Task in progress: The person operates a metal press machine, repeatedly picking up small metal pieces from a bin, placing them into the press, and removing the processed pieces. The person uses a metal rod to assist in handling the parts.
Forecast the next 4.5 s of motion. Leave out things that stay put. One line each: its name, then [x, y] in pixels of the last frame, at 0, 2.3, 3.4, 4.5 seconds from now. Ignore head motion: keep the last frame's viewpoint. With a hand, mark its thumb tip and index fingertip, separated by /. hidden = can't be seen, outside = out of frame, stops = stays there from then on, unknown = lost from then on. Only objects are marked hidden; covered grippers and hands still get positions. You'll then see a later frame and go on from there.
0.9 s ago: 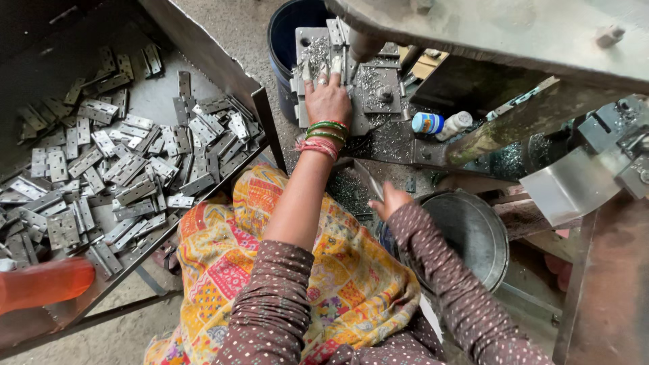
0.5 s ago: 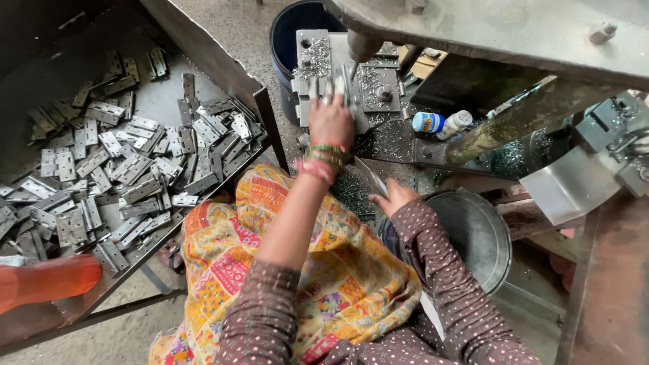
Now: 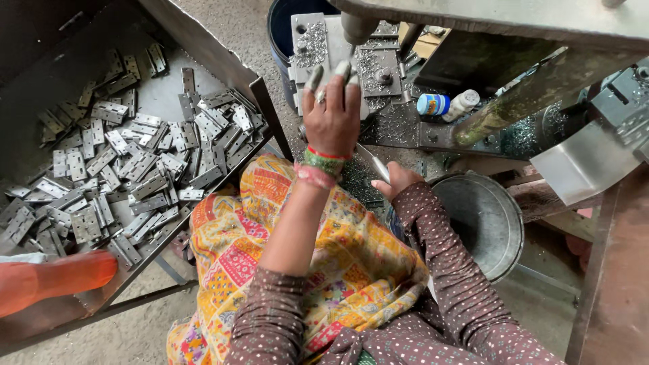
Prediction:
right hand: [374, 183]/[391, 176] [378, 193]/[393, 183] [376, 200]/[392, 194] [380, 201]/[396, 196]

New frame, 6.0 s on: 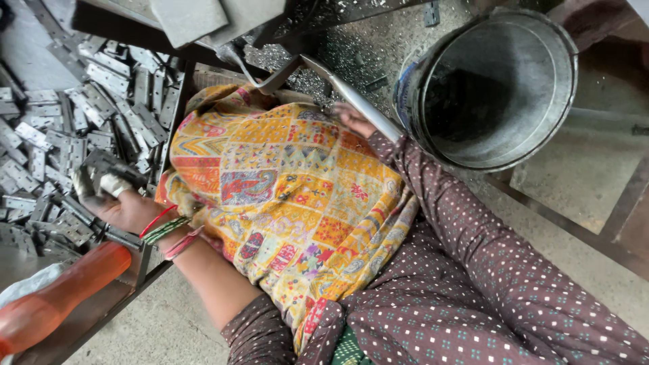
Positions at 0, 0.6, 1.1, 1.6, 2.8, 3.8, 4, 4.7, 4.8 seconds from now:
metal lever handle: [353, 98] [353, 98] [342, 78] [346, 71] [350, 75] [349, 69] [344, 67] [350, 63] [351, 66]
small stack of steel hinges: [112, 170] outside outside outside outside outside outside outside outside
left hand: [107, 176]/[79, 171] outside [212, 21]/outside [260, 0]/outside outside [299, 8]/outside outside outside outside
right hand: [336, 110]/[329, 102] [380, 79]/[380, 55] [363, 95]/[370, 52] [365, 95]/[384, 62] [365, 86]/[383, 70] [359, 78]/[384, 58] [356, 80]/[383, 61] [360, 74]/[387, 56] [364, 77]/[387, 62]

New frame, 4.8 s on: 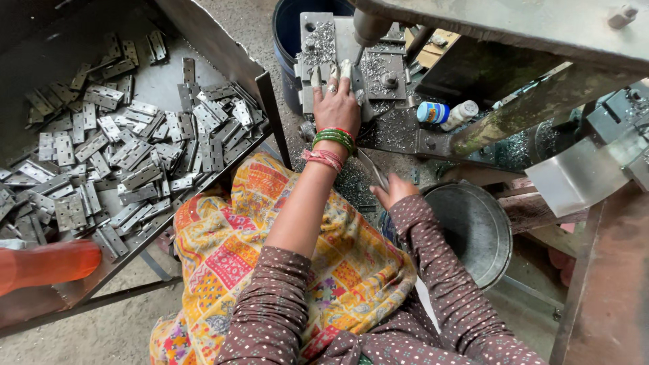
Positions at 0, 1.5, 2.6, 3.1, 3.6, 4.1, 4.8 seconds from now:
metal lever handle: [375, 173] [393, 165] [385, 169] [378, 168] [372, 180] [372, 180] [378, 171]
small stack of steel hinges: [355, 81] [352, 49] [352, 49] [348, 46] [345, 34] [345, 25] hidden
small stack of steel hinges: hidden [235, 122] [327, 74] [360, 85] [352, 74] [350, 63] [349, 64]
left hand: [349, 97]/[347, 92] [251, 127]/[238, 113] [325, 90]/[322, 74] [361, 103]/[355, 91] [353, 92]/[351, 87] [351, 87]/[350, 87] [349, 93]/[350, 97]
right hand: [372, 190]/[389, 187] [391, 186]/[409, 185] [381, 188]/[399, 182] [373, 188]/[396, 180] [371, 196]/[385, 191] [370, 195]/[385, 191] [373, 190]/[392, 187]

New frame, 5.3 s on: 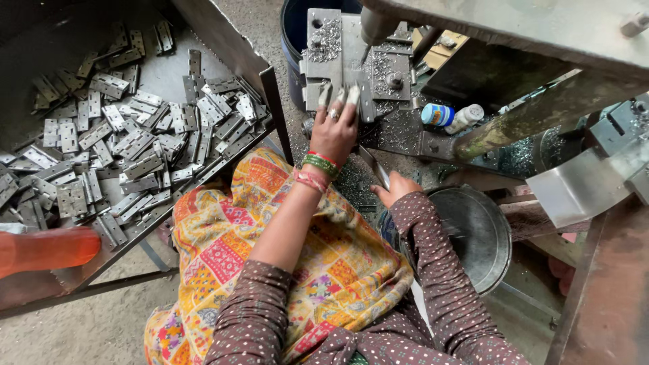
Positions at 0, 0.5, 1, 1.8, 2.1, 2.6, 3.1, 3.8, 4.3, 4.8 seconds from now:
metal lever handle: [378, 170] [377, 170] [379, 171] [373, 181] [380, 173] [384, 168] [383, 178] [408, 168] [402, 165] [390, 170]
small stack of steel hinges: [363, 105] [356, 83] [360, 82] [352, 53] [352, 43] [353, 42] [356, 48] stops
small stack of steel hinges: hidden hidden hidden hidden hidden hidden hidden hidden [163, 173] [208, 121]
left hand: [355, 122]/[356, 107] [355, 89]/[352, 77] [355, 101]/[353, 95] [356, 89]/[354, 87] [356, 80]/[355, 82] [360, 75]/[356, 67] [356, 87]/[352, 83] [175, 172]/[160, 153] [168, 167]/[169, 162] [209, 136]/[198, 115]
right hand: [371, 188]/[393, 186] [371, 186]/[391, 183] [371, 186]/[393, 185] [370, 198]/[384, 195] [375, 192]/[394, 189] [379, 188]/[398, 185] [377, 192]/[391, 188] [401, 186]/[418, 189] [395, 183]/[413, 185] [383, 185]/[402, 184]

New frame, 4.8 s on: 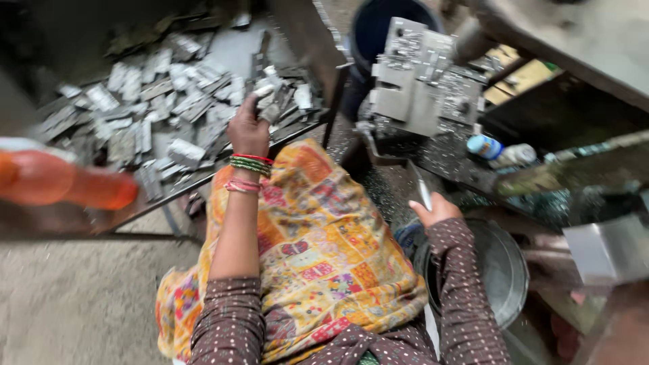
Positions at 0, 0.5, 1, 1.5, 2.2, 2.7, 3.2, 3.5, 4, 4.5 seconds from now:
metal lever handle: [422, 190] [411, 188] [406, 189] [407, 189] [401, 196] [400, 197] [412, 186] [411, 185] [412, 189] [402, 197]
small stack of steel hinges: [433, 64] [433, 64] [428, 57] [428, 54] [431, 40] hidden hidden hidden hidden hidden
small stack of steel hinges: [266, 101] [423, 117] [421, 94] [419, 92] [422, 76] [425, 63] [429, 136] [427, 100] [430, 108] [420, 84]
left hand: [262, 116]/[258, 93] [404, 133]/[402, 126] [407, 115]/[403, 113] [407, 113]/[405, 112] [409, 103]/[406, 105] [410, 90]/[408, 94] [411, 142]/[414, 128] [418, 109]/[419, 101] [411, 126]/[410, 119] [415, 108]/[411, 103]
right hand: [412, 203]/[431, 206] [400, 203]/[421, 205] [398, 204]/[415, 207] [399, 205]/[415, 206] [394, 208]/[410, 209] [395, 209]/[409, 210] [402, 200]/[421, 201] [401, 200]/[421, 203] [401, 201]/[422, 202] [395, 208]/[409, 211]

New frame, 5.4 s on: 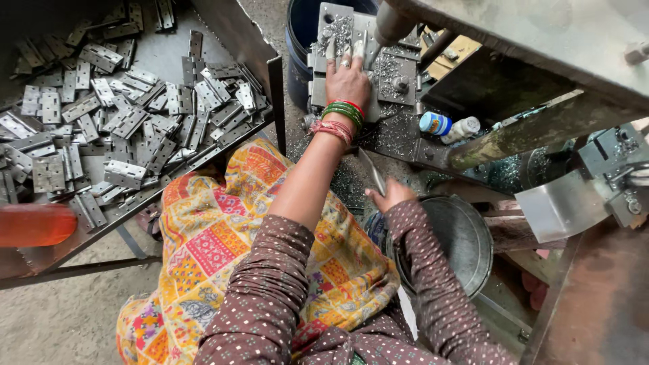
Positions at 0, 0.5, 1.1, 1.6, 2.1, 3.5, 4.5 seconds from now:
metal lever handle: [375, 175] [390, 174] [400, 173] [393, 174] [374, 178] [365, 183] [365, 183]
small stack of steel hinges: [362, 47] [364, 47] [364, 47] [364, 47] [364, 47] [363, 36] [363, 24]
small stack of steel hinges: hidden hidden [160, 158] [156, 149] [339, 91] [362, 75] [359, 61]
left hand: [364, 78]/[361, 79] [295, 105]/[296, 88] [200, 170]/[173, 148] [164, 155]/[153, 137] [331, 99]/[323, 84] [360, 99]/[358, 94] [359, 95]/[356, 95]
right hand: [366, 193]/[386, 192] [379, 190]/[395, 187] [392, 191]/[408, 195] [383, 191]/[400, 193] [366, 193]/[386, 193] [361, 199]/[375, 196] [359, 197]/[374, 196]

